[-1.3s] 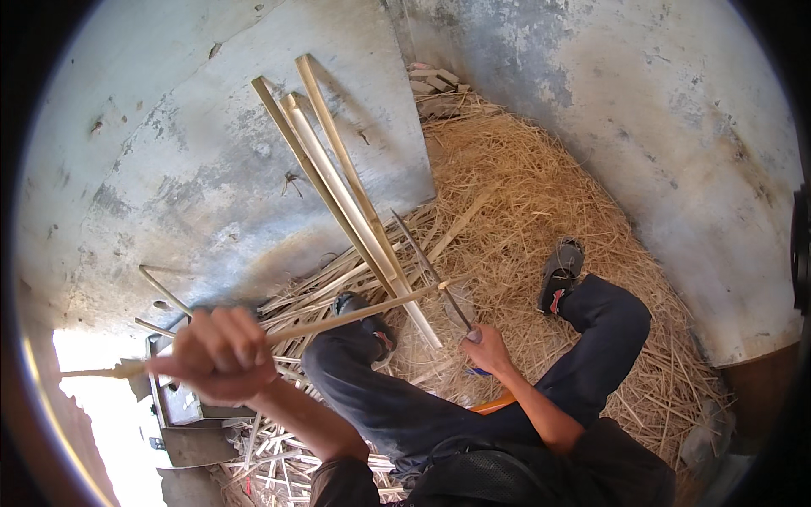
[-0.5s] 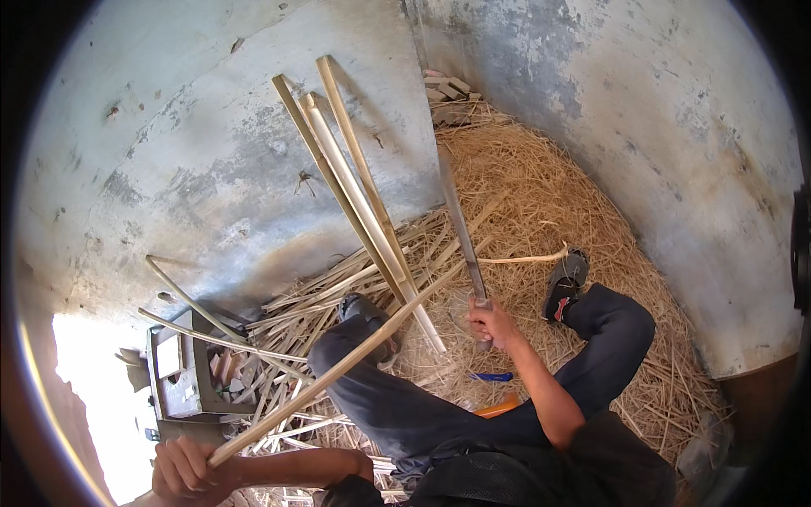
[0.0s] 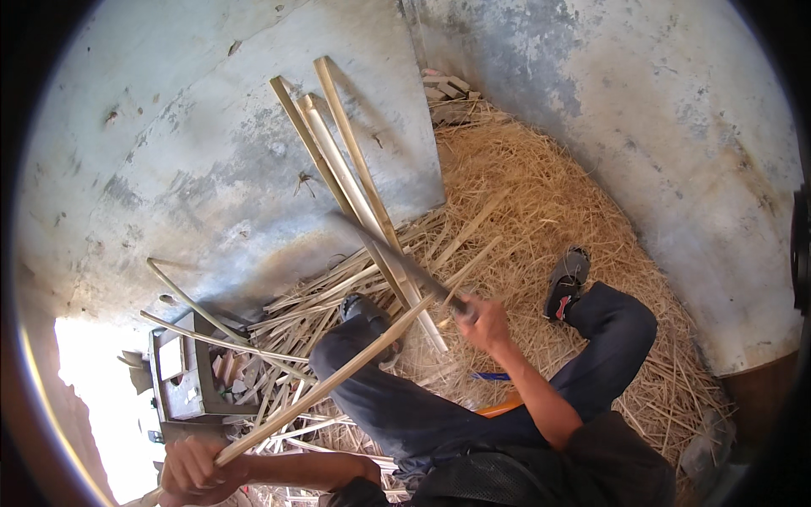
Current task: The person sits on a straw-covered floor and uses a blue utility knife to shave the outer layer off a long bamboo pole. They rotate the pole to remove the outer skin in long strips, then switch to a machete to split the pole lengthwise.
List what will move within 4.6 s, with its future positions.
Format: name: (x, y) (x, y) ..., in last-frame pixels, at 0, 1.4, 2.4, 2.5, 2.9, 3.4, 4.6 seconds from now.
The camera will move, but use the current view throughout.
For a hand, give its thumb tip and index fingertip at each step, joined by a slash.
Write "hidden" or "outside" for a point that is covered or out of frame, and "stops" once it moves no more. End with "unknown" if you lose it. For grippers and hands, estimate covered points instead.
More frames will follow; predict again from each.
long split bamboo strip: (336, 379) (328, 395) (320, 403) (317, 403) (286, 361) (366, 199) (374, 190)
machete: (405, 264) (453, 262) (449, 270) (450, 273) (507, 261) (473, 281) (448, 282)
left hand: (181, 446)/(192, 449) (181, 457)/(180, 455) (165, 482)/(177, 461) (151, 466)/(173, 454) (136, 363)/(180, 386) (304, 138)/(355, 142) (340, 148)/(375, 171)
right hand: (461, 311)/(463, 305) (466, 316)/(470, 312) (474, 319)/(477, 317) (472, 321)/(475, 319) (490, 296)/(494, 306) (488, 304)/(471, 325) (469, 311)/(462, 338)

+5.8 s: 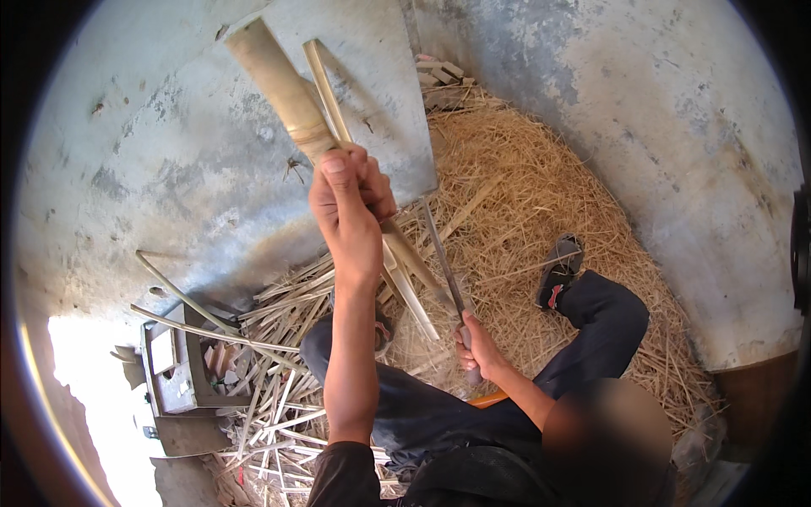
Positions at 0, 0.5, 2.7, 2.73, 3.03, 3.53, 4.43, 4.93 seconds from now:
long split bamboo strip: (355, 190) (354, 193) (324, 189) (324, 190) (325, 208) (316, 215) (332, 196) (339, 192)
machete: (449, 276) (450, 277) (461, 257) (454, 255) (434, 261) (448, 260) (439, 258) (439, 284)
left hand: (326, 155)/(363, 176) (327, 163)/(366, 183) (289, 194)/(343, 208) (289, 196)/(343, 208) (289, 234)/(352, 237) (277, 232)/(339, 236) (292, 205)/(348, 218) (276, 188)/(349, 121)
right hand: (466, 309)/(460, 337) (469, 312)/(462, 340) (449, 331)/(457, 334) (447, 335)/(455, 337) (444, 335)/(450, 339) (453, 337)/(461, 341) (452, 341)/(460, 345) (451, 346)/(458, 351)

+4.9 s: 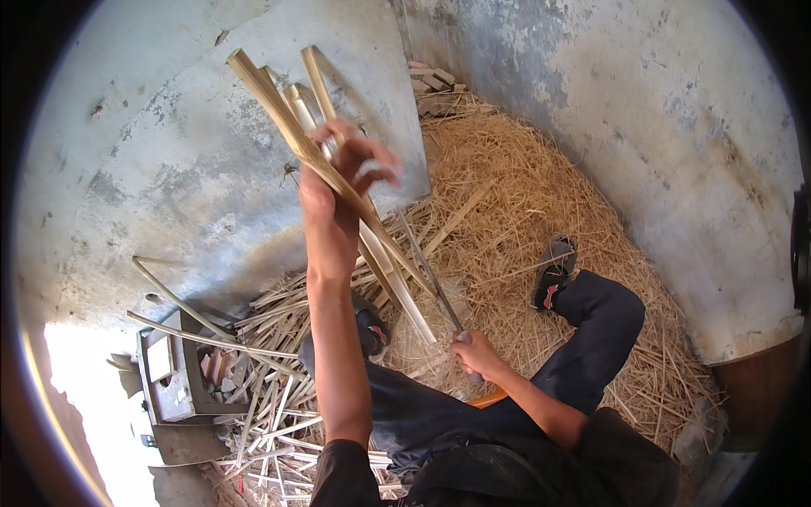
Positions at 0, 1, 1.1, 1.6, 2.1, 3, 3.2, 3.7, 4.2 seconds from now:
long split bamboo strip: (345, 190) (393, 218) (379, 210) (384, 209) (381, 212) (373, 218) (369, 222) (371, 223) (358, 205)
machete: (436, 286) (448, 298) (441, 288) (414, 253) (462, 319) (452, 244) (452, 295) (457, 303) (476, 267)
left hand: (287, 184)/(352, 123) (296, 23)/(337, 108) (271, 25)/(317, 105) (272, 34)/(329, 88) (262, 38)/(321, 104) (255, 45)/(310, 107) (258, 52)/(312, 104) (267, 49)/(315, 95) (227, 61)/(291, 110)
right hand: (449, 347)/(456, 352) (455, 350)/(458, 355) (454, 350)/(459, 357) (441, 337)/(444, 337) (463, 363)/(472, 364) (451, 337)/(456, 340) (453, 356)/(458, 354) (456, 355)/(463, 357) (461, 345)/(469, 352)

